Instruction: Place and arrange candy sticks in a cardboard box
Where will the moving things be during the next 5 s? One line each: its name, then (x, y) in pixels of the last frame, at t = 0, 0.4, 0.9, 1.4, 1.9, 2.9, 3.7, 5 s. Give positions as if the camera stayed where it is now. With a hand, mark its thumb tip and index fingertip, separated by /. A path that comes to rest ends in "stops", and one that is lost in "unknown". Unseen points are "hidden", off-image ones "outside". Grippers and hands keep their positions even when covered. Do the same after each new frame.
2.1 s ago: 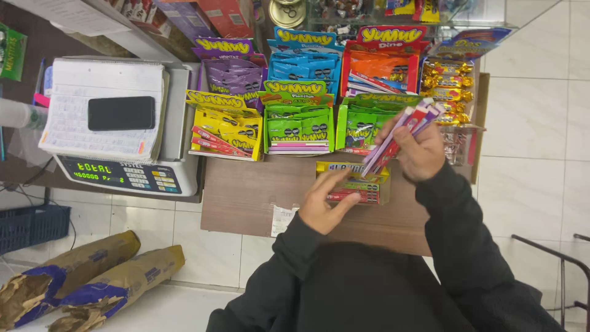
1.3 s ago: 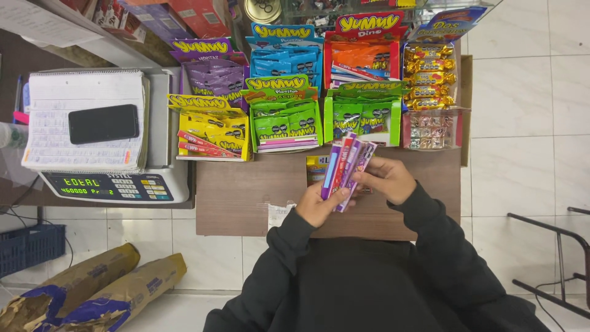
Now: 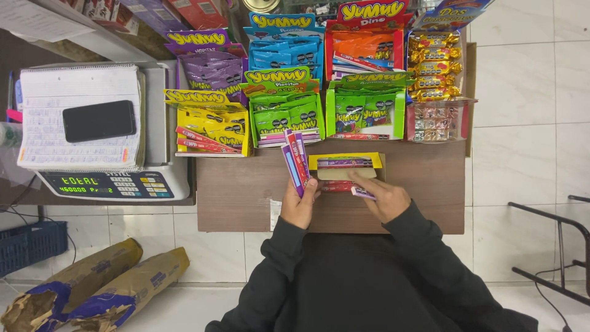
bunch of mostly purple candy sticks: (296, 162) (302, 168) (309, 161) (310, 148) (306, 148) (303, 148) (299, 149) (305, 151)
purple candy stick: (365, 193) (366, 206) (379, 184) (343, 180) (341, 176) (336, 168) (337, 170) (347, 179)
left hand: (313, 179)/(308, 173) (316, 182)/(319, 182) (325, 181)/(326, 172) (319, 162)/(317, 171) (316, 166)/(315, 169) (311, 170)/(313, 169) (309, 168)/(308, 171) (314, 171)/(315, 170)
right hand: (361, 193)/(350, 177) (360, 200)/(350, 188) (369, 192)/(373, 176) (347, 193)/(340, 176) (331, 175)/(334, 173) (345, 171)/(344, 165) (343, 174)/(338, 166) (349, 181)/(353, 175)

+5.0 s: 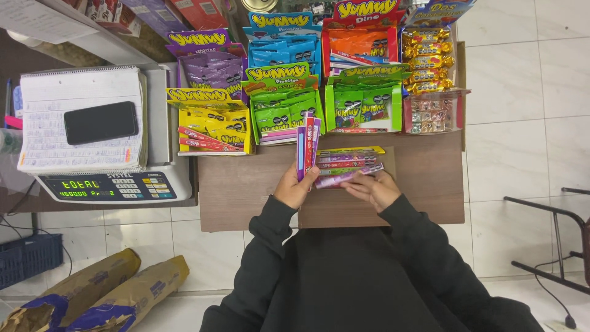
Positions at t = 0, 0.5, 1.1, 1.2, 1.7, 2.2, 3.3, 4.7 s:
bunch of mostly purple candy sticks: (308, 148) (309, 150) (308, 148) (308, 148) (340, 173) (309, 159) (304, 161) (308, 167)
purple candy stick: (348, 175) (339, 167) (335, 161) (335, 161) hidden hidden hidden hidden
purple candy stick: hidden hidden hidden hidden (353, 167) (353, 171) (334, 164) hidden
left hand: (317, 167)/(317, 166) (318, 165)/(317, 169) (316, 166)/(314, 172) (317, 166)/(314, 172) (339, 193)/(341, 192) (319, 180)/(319, 178) (312, 179)/(311, 178) (316, 183)/(319, 187)
right hand: (351, 176)/(354, 171) (344, 171)/(339, 163) (342, 164)/(343, 160) (343, 164)/(346, 158) (345, 170)/(342, 168) (362, 165)/(361, 158) (338, 163)/(340, 165) (348, 165)/(337, 157)

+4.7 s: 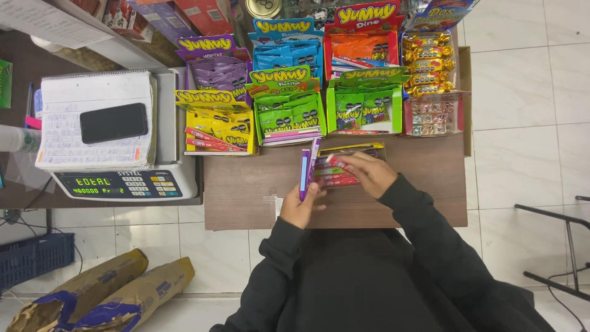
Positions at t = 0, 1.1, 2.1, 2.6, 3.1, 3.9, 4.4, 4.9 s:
bunch of mostly purple candy sticks: (308, 168) (327, 177) (302, 165) (304, 164) (321, 167) (356, 164) (339, 181) (344, 182)
left hand: (316, 183)/(320, 187) (332, 190)/(334, 213) (299, 177)/(314, 184) (301, 175)/(315, 183) (315, 181)/(322, 173) (346, 193)/(339, 178) (316, 187)/(324, 176) (338, 195)/(334, 188)
right hand: (348, 166)/(337, 158) (336, 183)/(333, 168) (344, 179)/(334, 167) (343, 175)/(340, 171) (346, 173)/(340, 169) (351, 173)/(356, 156) (346, 179)/(339, 176) (350, 181)/(351, 179)

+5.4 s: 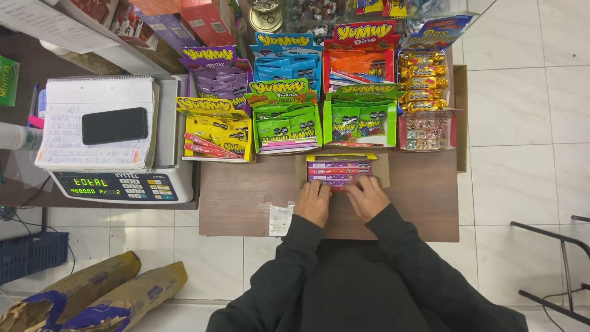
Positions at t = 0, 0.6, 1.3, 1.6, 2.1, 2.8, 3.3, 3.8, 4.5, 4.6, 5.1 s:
bunch of red candy sticks: (213, 148) (213, 148) (213, 148) (208, 144) (209, 149) (273, 143) (335, 157) (292, 164) (298, 165) (298, 165) (312, 168)
green and white candy stick: hidden hidden hidden hidden hidden (280, 145) (370, 157) (355, 174) (357, 180) (356, 181) (371, 187)
left hand: (329, 193)/(327, 188) (338, 195)/(334, 182) (235, 171)/(214, 156) (215, 166)/(197, 150) (190, 163)/(180, 151) (283, 176)/(282, 161) (326, 179)/(328, 174) (298, 186)/(299, 181) (300, 185)/(301, 182) (299, 184)/(301, 181) (313, 188)/(317, 191)
right hand: (347, 193)/(345, 187) (346, 197)/(338, 168) (237, 155)/(226, 149) (214, 151)/(207, 132) (206, 163)/(206, 147) (262, 131)/(255, 114) (351, 135)/(350, 151) (341, 176)/(321, 170) (343, 183)/(335, 179) (343, 184)/(335, 180) (351, 186)/(352, 182)

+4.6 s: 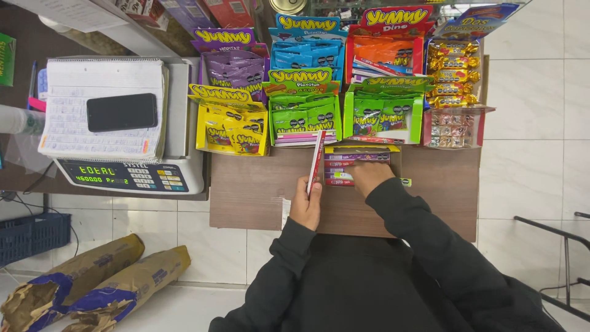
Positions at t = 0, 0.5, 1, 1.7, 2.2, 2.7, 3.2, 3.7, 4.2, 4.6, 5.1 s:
bunch of red candy sticks: (316, 162) (331, 167) (370, 173) (372, 173) (379, 184) (364, 178) (362, 173) (370, 168) (347, 169) (345, 164) (354, 152)
green and white candy stick: (372, 179) (389, 187) (400, 194) (400, 200) (396, 206) (398, 188) (403, 182) (394, 186) (370, 175) (377, 176) (378, 177)
left hand: (317, 183)/(318, 179) (332, 187)/(335, 190) (350, 192)/(348, 189) (350, 193)/(347, 185) (354, 206)/(350, 195) (344, 184)/(341, 200) (335, 184)/(342, 169) (366, 198)/(357, 191) (352, 197)/(353, 184) (359, 200)/(350, 180) (361, 186)/(351, 165)
right hand: (358, 181)/(350, 177) (368, 184)/(369, 180) (386, 186)/(377, 181) (378, 192)/(372, 185) (373, 197)/(370, 186) (375, 164)/(373, 153) (382, 160)/(384, 160) (364, 170)/(370, 160) (350, 174)/(355, 160) (362, 171)/(361, 161) (366, 172)/(362, 160)

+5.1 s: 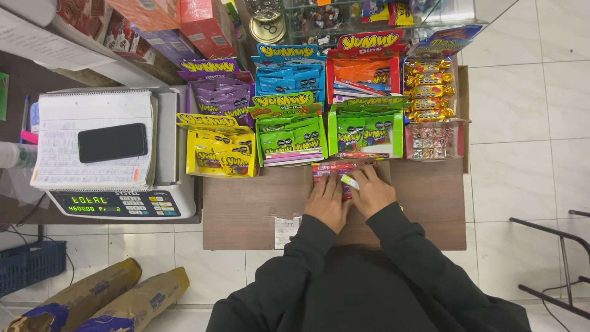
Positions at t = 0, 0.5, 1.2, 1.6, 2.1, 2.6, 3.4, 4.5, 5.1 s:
green and white candy stick: (367, 191) (360, 197) (340, 186) (340, 177) (344, 176) (344, 176) hidden hidden hidden
left hand: (351, 202)/(340, 180) (334, 197)/(341, 185) (327, 190)/(326, 185) (319, 182)/(323, 180) (344, 197)/(332, 180) (351, 202)/(334, 178) (356, 159)/(355, 158) (349, 163)/(352, 161) (349, 162)/(351, 159)
right hand: (355, 187)/(350, 175) (353, 191)/(339, 179) (352, 189)/(350, 184) (358, 179)/(355, 178) (354, 192)/(351, 183) (354, 190)/(348, 186) (366, 109)/(363, 93) (360, 123)/(358, 104) (351, 118)/(355, 105)

